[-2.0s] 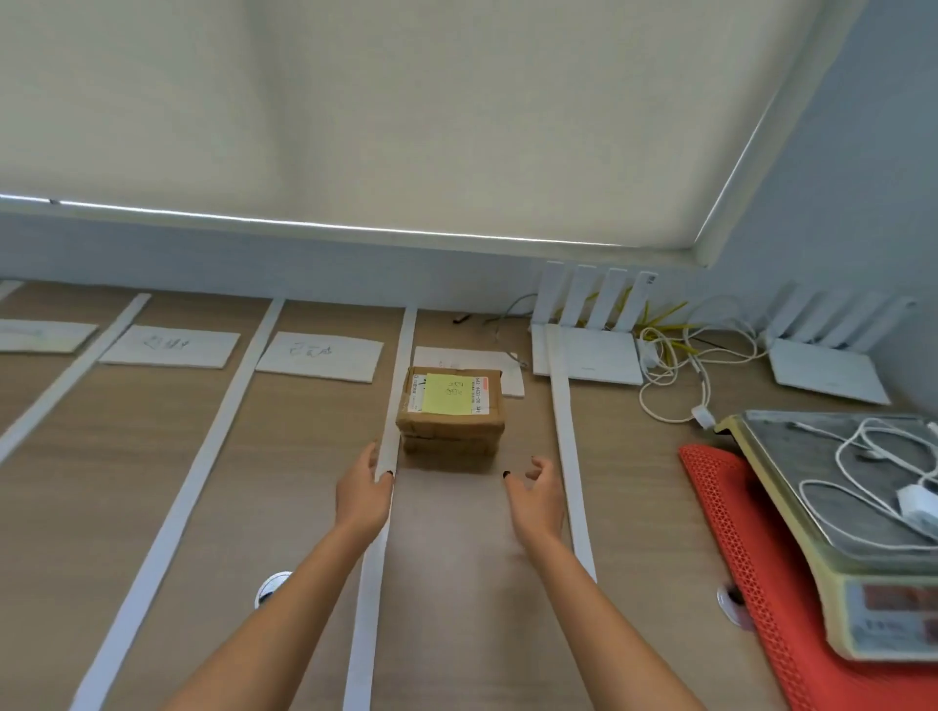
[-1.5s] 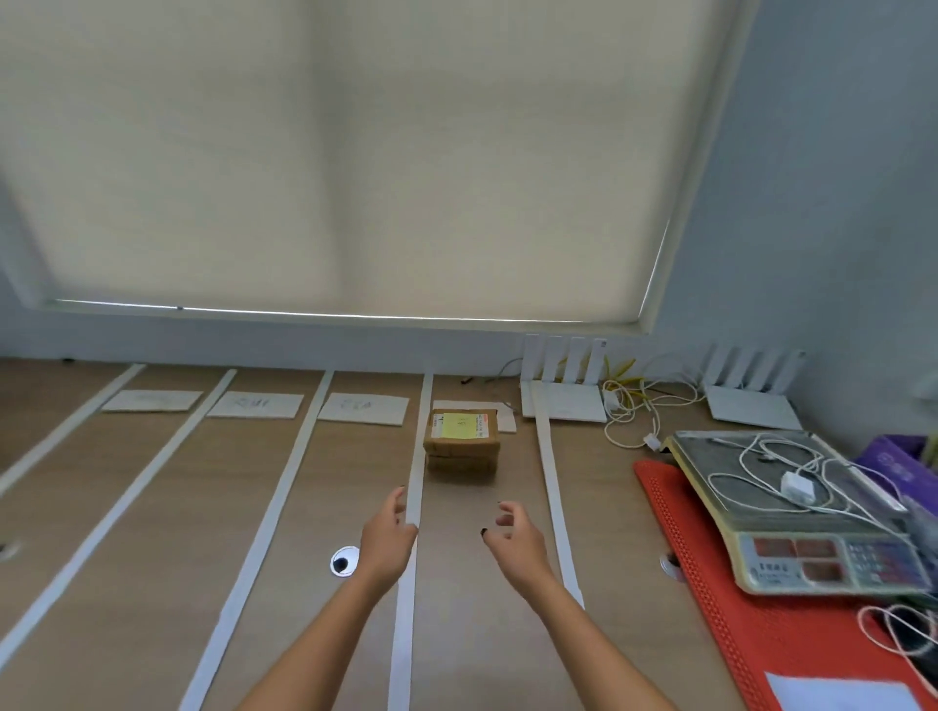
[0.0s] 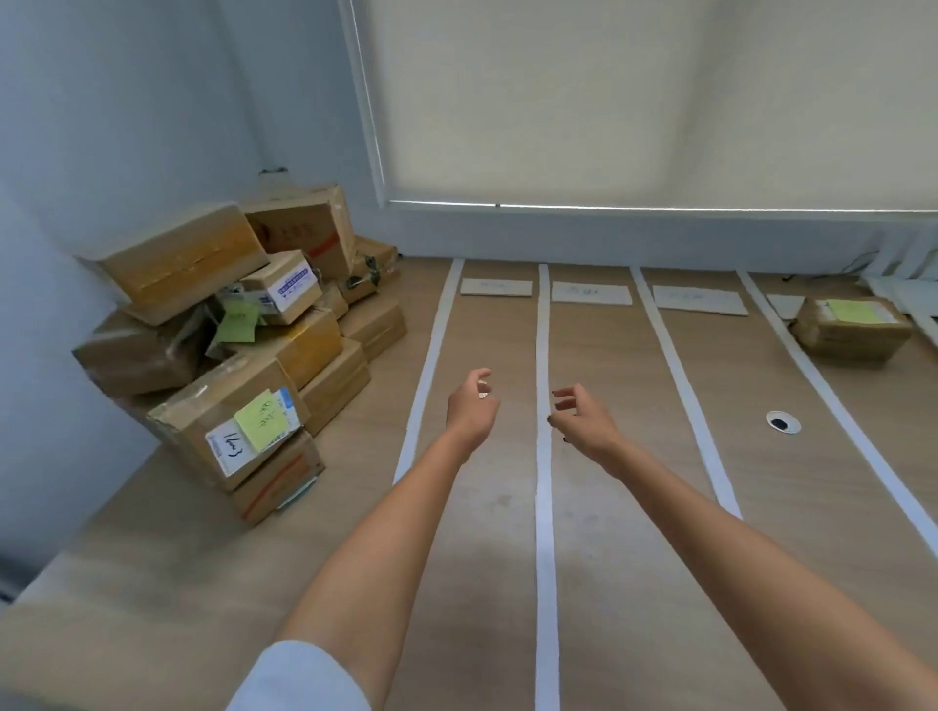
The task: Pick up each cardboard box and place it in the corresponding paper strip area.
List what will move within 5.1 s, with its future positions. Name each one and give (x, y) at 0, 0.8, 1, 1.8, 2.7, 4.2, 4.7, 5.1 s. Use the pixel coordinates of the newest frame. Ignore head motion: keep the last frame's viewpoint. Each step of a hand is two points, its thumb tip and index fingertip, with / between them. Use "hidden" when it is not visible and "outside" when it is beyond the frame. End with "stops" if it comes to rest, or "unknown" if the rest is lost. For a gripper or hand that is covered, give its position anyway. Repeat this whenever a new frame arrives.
cardboard box with green note and "16-3" label: (232, 418) (232, 418) (228, 415) (242, 404) (401, 325) (699, 420) (828, 443) outside
left hand: (487, 398)/(490, 370) (199, 356)/(209, 336) (165, 384)/(177, 374) (160, 411)/(205, 415) (325, 304)/(321, 298) (694, 411)/(656, 382) (841, 424)/(803, 396) outside
right hand: (554, 417)/(555, 397) (251, 348)/(278, 339) (252, 356)/(277, 352) (278, 334)/(280, 362) (441, 317)/(426, 325) (775, 417)/(786, 385) (937, 444)/outside outside

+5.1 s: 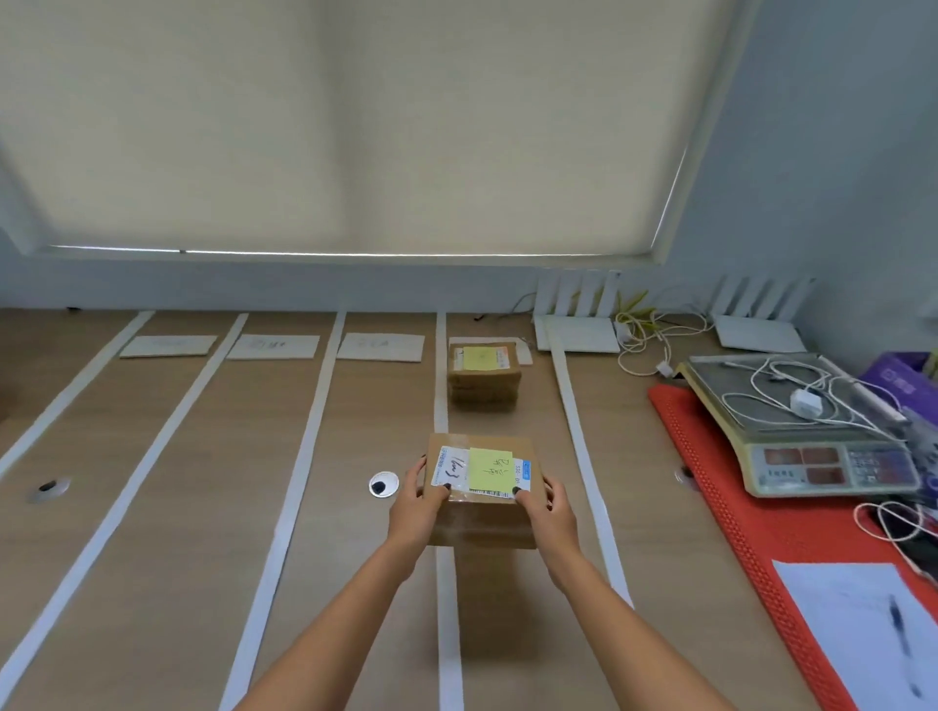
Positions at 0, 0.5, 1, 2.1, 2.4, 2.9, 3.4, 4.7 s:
cardboard box with green note and "16-3" label: (484, 488) (500, 445) (487, 413) stops
left hand: (441, 482)/(426, 453) (478, 447)/(460, 433) (458, 427)/(447, 412) (280, 562)/(308, 525) (56, 577)/(96, 525) outside outside outside
right hand: (519, 492)/(533, 473) (533, 446)/(549, 428) (519, 440)/(535, 416) (342, 568)/(343, 542) (162, 576)/(182, 538) outside outside outside

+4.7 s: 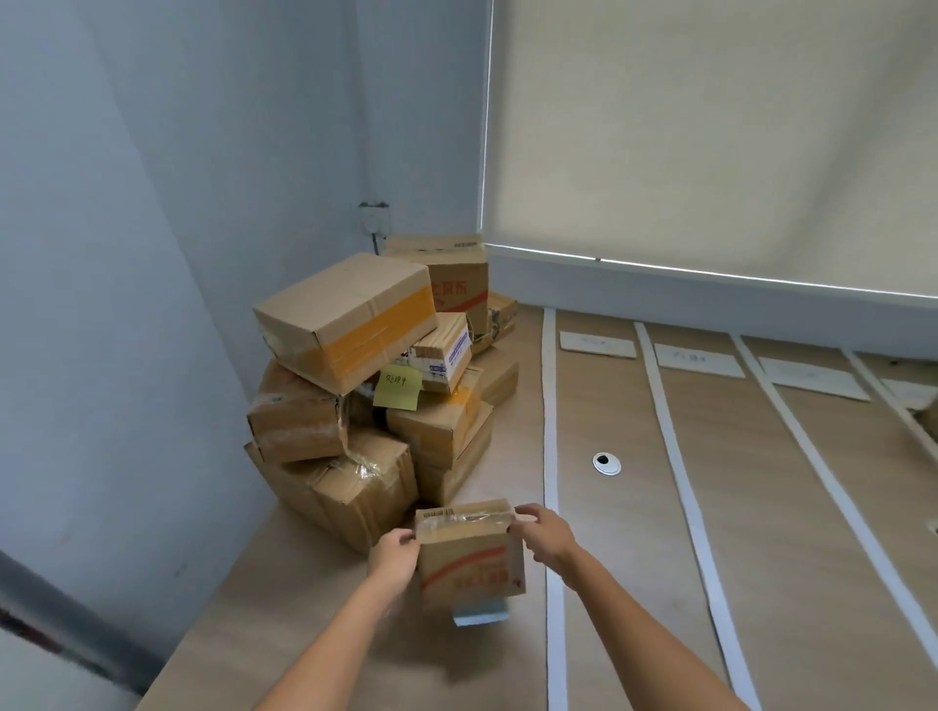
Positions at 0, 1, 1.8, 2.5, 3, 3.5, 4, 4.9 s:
small red-printed cardboard box with blue note: (469, 554) (561, 547) (573, 556) (774, 560) (934, 528) (886, 430) (815, 399) (818, 397)
left hand: (415, 540)/(416, 533) (514, 498)/(510, 481) (536, 526)/(524, 508) (774, 556)/(750, 534) outside/(931, 491) (917, 423)/(884, 403) (827, 400)/(808, 371) outside/(906, 434)
right hand: (511, 525)/(512, 511) (628, 527)/(638, 501) (639, 559)/(645, 548) (867, 568)/(858, 531) outside outside (861, 415)/(861, 400) outside

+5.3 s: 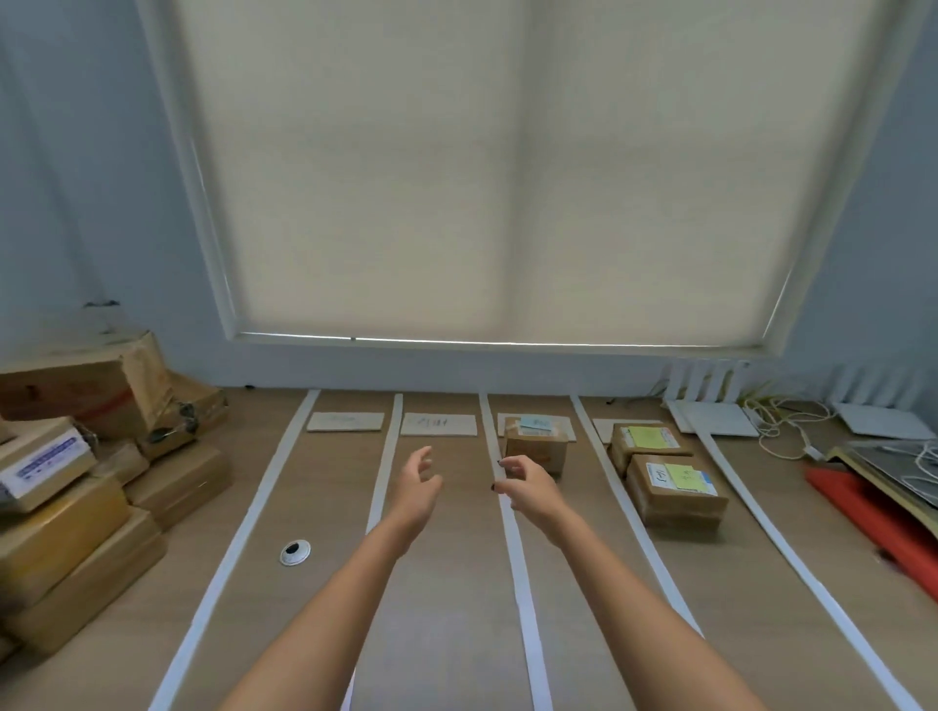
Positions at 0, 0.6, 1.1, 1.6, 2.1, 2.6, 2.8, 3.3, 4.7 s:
large cardboard box with orange tape and green note: outside outside outside outside outside outside outside (114, 354) (219, 423)
left hand: (436, 479)/(430, 447) (151, 501)/(175, 462) outside outside outside outside outside outside (62, 401)/(72, 368)
right hand: (493, 486)/(498, 462) (209, 498)/(238, 474) (25, 510)/(73, 473) outside outside outside outside (97, 348)/(113, 347) (205, 399)/(230, 394)

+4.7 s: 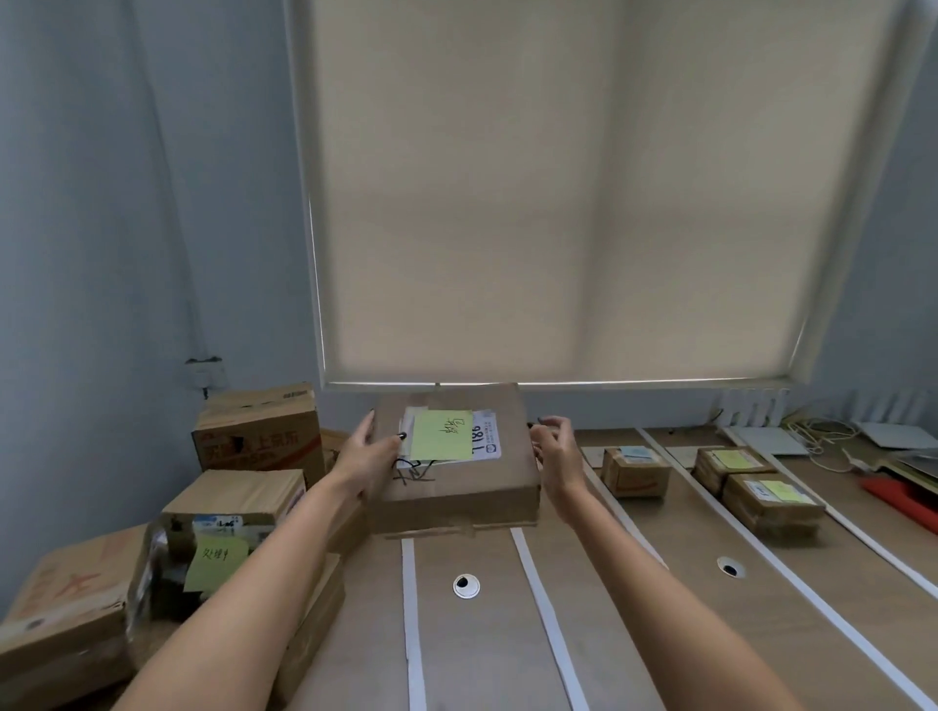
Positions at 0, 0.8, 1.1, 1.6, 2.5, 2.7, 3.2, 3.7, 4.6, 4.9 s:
large cardboard box with orange tape and green note: (453, 457) (653, 563) (750, 545) (826, 559) stops
left hand: (399, 440)/(375, 412) (634, 543)/(622, 536) (762, 535)/(728, 519) (851, 546)/(813, 527) (859, 545)/(820, 526) (840, 524)/(810, 498) (697, 532)/(673, 494) (542, 542)/(522, 498) (229, 522)/(226, 486) (185, 497)/(179, 463)
right hand: (529, 430)/(532, 426) (733, 549)/(727, 534) (843, 532)/(834, 533) (924, 550)/(916, 541) (926, 547)/(910, 519) (894, 532)/(873, 502) (757, 530)/(738, 494) (600, 528)/(588, 491) (300, 531)/(318, 507) (270, 508)/(290, 487)

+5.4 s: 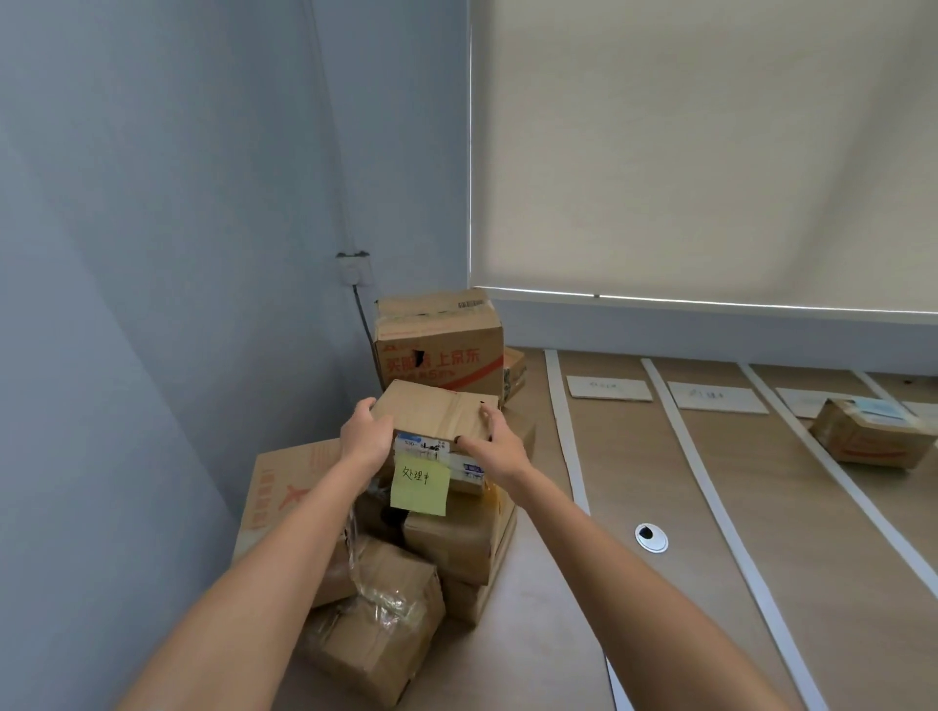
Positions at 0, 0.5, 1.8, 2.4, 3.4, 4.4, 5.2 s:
small flat cardboard box with purple-print label and green note: (435, 432) (498, 408) (836, 547) (784, 428) (740, 416) stops
left hand: (383, 412)/(370, 396) (437, 389)/(432, 385) (820, 529)/(781, 506) (760, 418)/(736, 405) (786, 432)/(757, 404) (857, 536)/(835, 483) (455, 482)/(460, 436)
right hand: (457, 437)/(483, 401) (547, 413)/(566, 384) (937, 538)/(918, 521) (844, 424)/(846, 409) (847, 452)/(834, 426) (899, 546)/(877, 498) (486, 511)/(495, 472)

